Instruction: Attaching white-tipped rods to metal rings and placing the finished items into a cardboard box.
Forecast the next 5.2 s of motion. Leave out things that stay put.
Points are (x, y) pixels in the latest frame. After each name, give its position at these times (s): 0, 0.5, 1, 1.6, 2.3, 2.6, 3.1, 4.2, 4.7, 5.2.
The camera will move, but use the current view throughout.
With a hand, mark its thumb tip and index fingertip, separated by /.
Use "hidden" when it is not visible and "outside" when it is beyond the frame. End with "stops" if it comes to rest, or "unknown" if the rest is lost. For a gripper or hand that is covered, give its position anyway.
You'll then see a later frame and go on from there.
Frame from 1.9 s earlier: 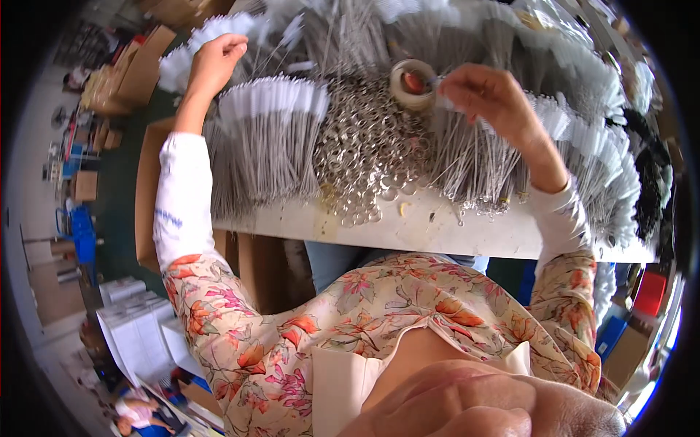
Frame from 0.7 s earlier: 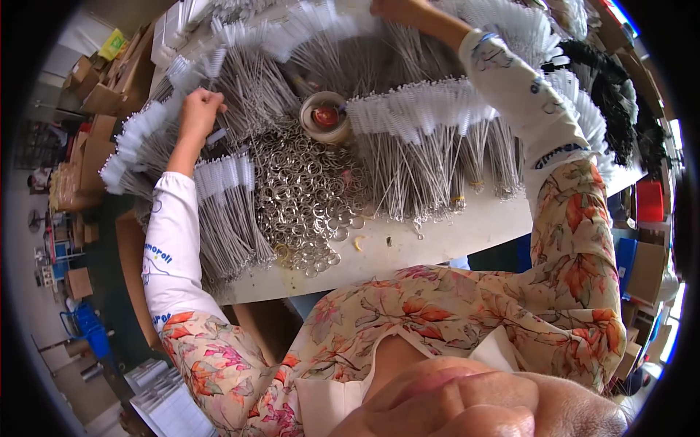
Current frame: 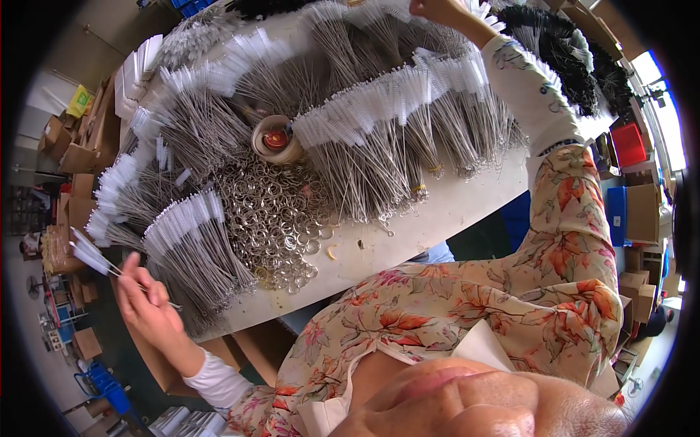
bunch of white-tipped wire brushes: (112, 269) (158, 301) (222, 178) (401, 200) (441, 222) (459, 207) (377, 265) (360, 250) (353, 247) (370, 268)
metal ring: hidden hidden hidden hidden hidden hidden (334, 255) (318, 271) (325, 266) (328, 273)
left hand: (122, 275)/(132, 253) (169, 309)/(180, 293) (261, 214)/(265, 195) (375, 261)/(372, 250) (357, 254)/(349, 250) (345, 252)/(340, 251) (320, 274)/(324, 263) (317, 288)/(305, 271) (325, 284)/(316, 269) (324, 285)/(320, 272)
right hand: (409, 7)/(416, 5) (408, 8)/(416, 6) (276, 147)/(263, 144) (381, 216)/(374, 220) (400, 251)/(403, 254) (409, 228)/(409, 226) (351, 289)/(345, 289) (342, 282)/(332, 272) (334, 268)/(334, 262) (336, 275)/(333, 277)

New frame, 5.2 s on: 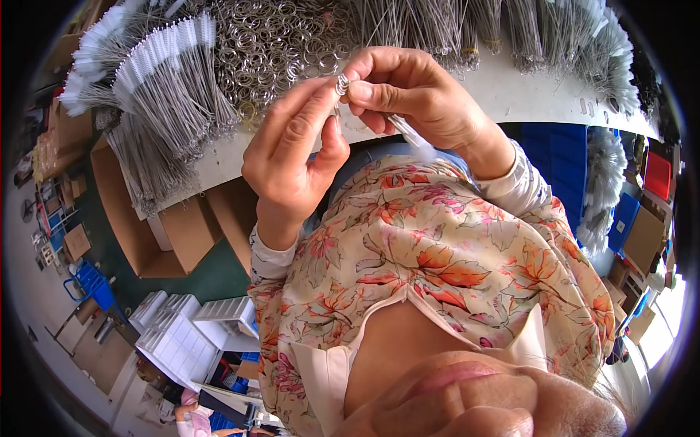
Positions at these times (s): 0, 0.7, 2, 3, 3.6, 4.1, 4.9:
bunch of white-tipped wire brushes: (394, 118) (376, 116) (360, 115) (402, 100) (396, 100) stops
metal ring: (337, 107) (326, 105) (327, 111) hidden (320, 128) stops
left hand: (329, 109)/(329, 81) (325, 111)/(312, 78) (318, 112)/(312, 84) (176, 83)/(166, 90) (165, 78)/(169, 81) (157, 123)/(152, 133) (140, 150)/(143, 154)
right hand: (354, 90)/(347, 97) (348, 90)/(340, 101) (342, 107)/(335, 110) (359, 117)/(347, 110) outside unknown

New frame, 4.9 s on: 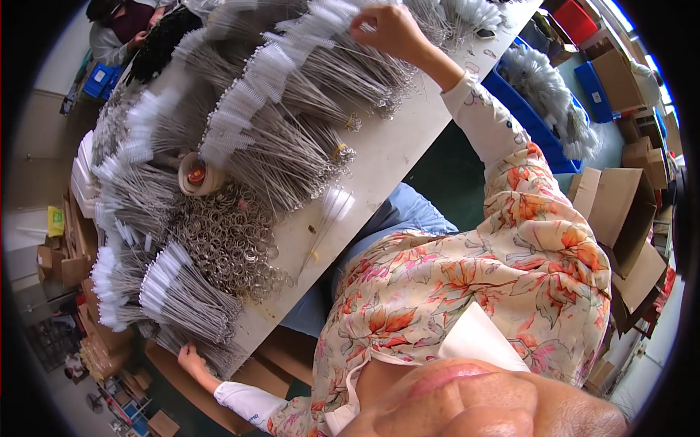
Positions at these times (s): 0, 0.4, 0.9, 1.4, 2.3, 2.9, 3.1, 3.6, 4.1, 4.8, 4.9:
bunch of white-tipped wire brushes: (326, 226) (326, 226) (326, 226) (326, 226) (326, 226) (326, 226) (326, 226) (308, 249) (283, 282) (271, 306) (271, 302)
metal ring: (291, 280) (291, 280) (291, 280) hidden hidden hidden (288, 289) (269, 304) (253, 311) (243, 318) (245, 312)
bunch of slim white-tipped wire brushes: hidden hidden (149, 363) (185, 350) (277, 255) (378, 176) (410, 158) (311, 261) (279, 282) (271, 307) (269, 308)
left hand: (189, 341)/(192, 343) (188, 346)/(190, 348) (159, 364)/(155, 359) (171, 344)/(174, 321) (296, 297)/(190, 281) (287, 287)/(275, 282) (291, 284)/(288, 286) (269, 304)/(264, 296) (261, 304)/(237, 297) (243, 309)/(229, 298) (240, 309)/(231, 297)
right hand: (354, 25)/(356, 21) outside outside outside (265, 269)/(263, 270) (357, 214)/(359, 212) (374, 189)/(368, 187) (303, 281)/(301, 280) (269, 293)/(271, 293) (259, 303)/(257, 299) (258, 303)/(256, 298)

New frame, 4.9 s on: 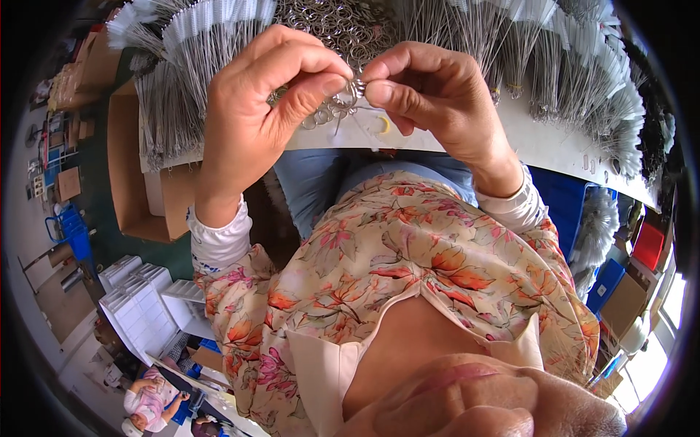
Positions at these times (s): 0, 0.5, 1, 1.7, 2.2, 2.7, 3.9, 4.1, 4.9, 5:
bunch of white-tipped wire brushes: (341, 118) (334, 127) (243, 182) (274, 245) hidden hidden hidden hidden hidden hidden
metal ring: (352, 87) (325, 74) (256, 85) hidden hidden hidden hidden hidden hidden hidden
bunch of slim white-tipped wire brushes: (370, 115) (338, 139) (254, 190) (274, 245) hidden hidden hidden hidden hidden hidden
bunch of white-tipped wire brushes: hidden hidden hidden hidden hidden hidden hidden hidden (196, 82) (213, 78)
left hand: (334, 82)/(338, 62) (290, 102)/(306, 94) (180, 173)/(198, 159) (297, 217)/(295, 212) (224, 193)/(230, 194) outside outside unknown
right hand: (370, 96)/(363, 92) (339, 107)/(329, 100) (240, 176)/(233, 164) (318, 167)/(315, 163) (321, 110)/(313, 104) outside unknown

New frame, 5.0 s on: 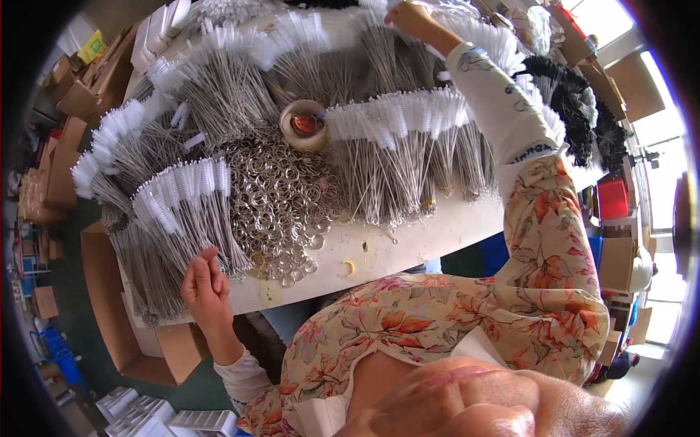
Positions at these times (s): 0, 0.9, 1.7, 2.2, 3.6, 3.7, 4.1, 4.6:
bunch of white-tipped wire brushes: (197, 262) (198, 288) (355, 241) (445, 211) (355, 237) (355, 244) (363, 259) (376, 248)
metal ring: hidden hidden hidden hidden (305, 218) (309, 220) (316, 233) (306, 252)
left hand: (196, 260)/(210, 252) (192, 288)/(204, 278) (350, 249)/(346, 242) (365, 277)/(360, 263) (304, 258)/(310, 253) (313, 257)/(314, 253) (314, 263)/(314, 254) (319, 286)/(317, 267)
right hand: (385, 21)/(390, 15) (380, 21)/(390, 19) (353, 193)/(327, 209) (402, 249)/(403, 246) (335, 261)/(330, 255) (334, 266)/(329, 262) (342, 289)/(336, 284) (341, 299)/(335, 295)

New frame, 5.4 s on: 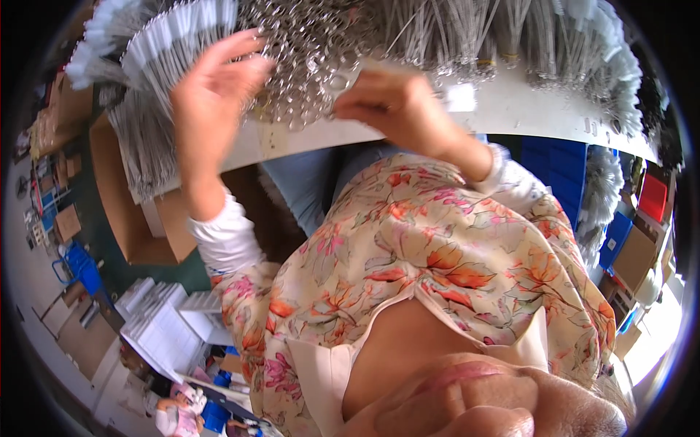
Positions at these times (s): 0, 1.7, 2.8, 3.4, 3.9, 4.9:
bunch of white-tipped wire brushes: (416, 104) (406, 103) (406, 103) (406, 103) (406, 103) (405, 141)
metal ring: (328, 114) (295, 141) hidden hidden hidden (294, 121)
bunch of slim white-tipped wire brushes: hidden (98, 157) (368, 103) (421, 110) (557, 135) (412, 144)
left hand: (258, 58)/(257, 42) (108, 163)/(106, 153) (401, 68)/(394, 41) (376, 126)/(364, 84) (341, 137)/(324, 134) (324, 117)/(331, 83)

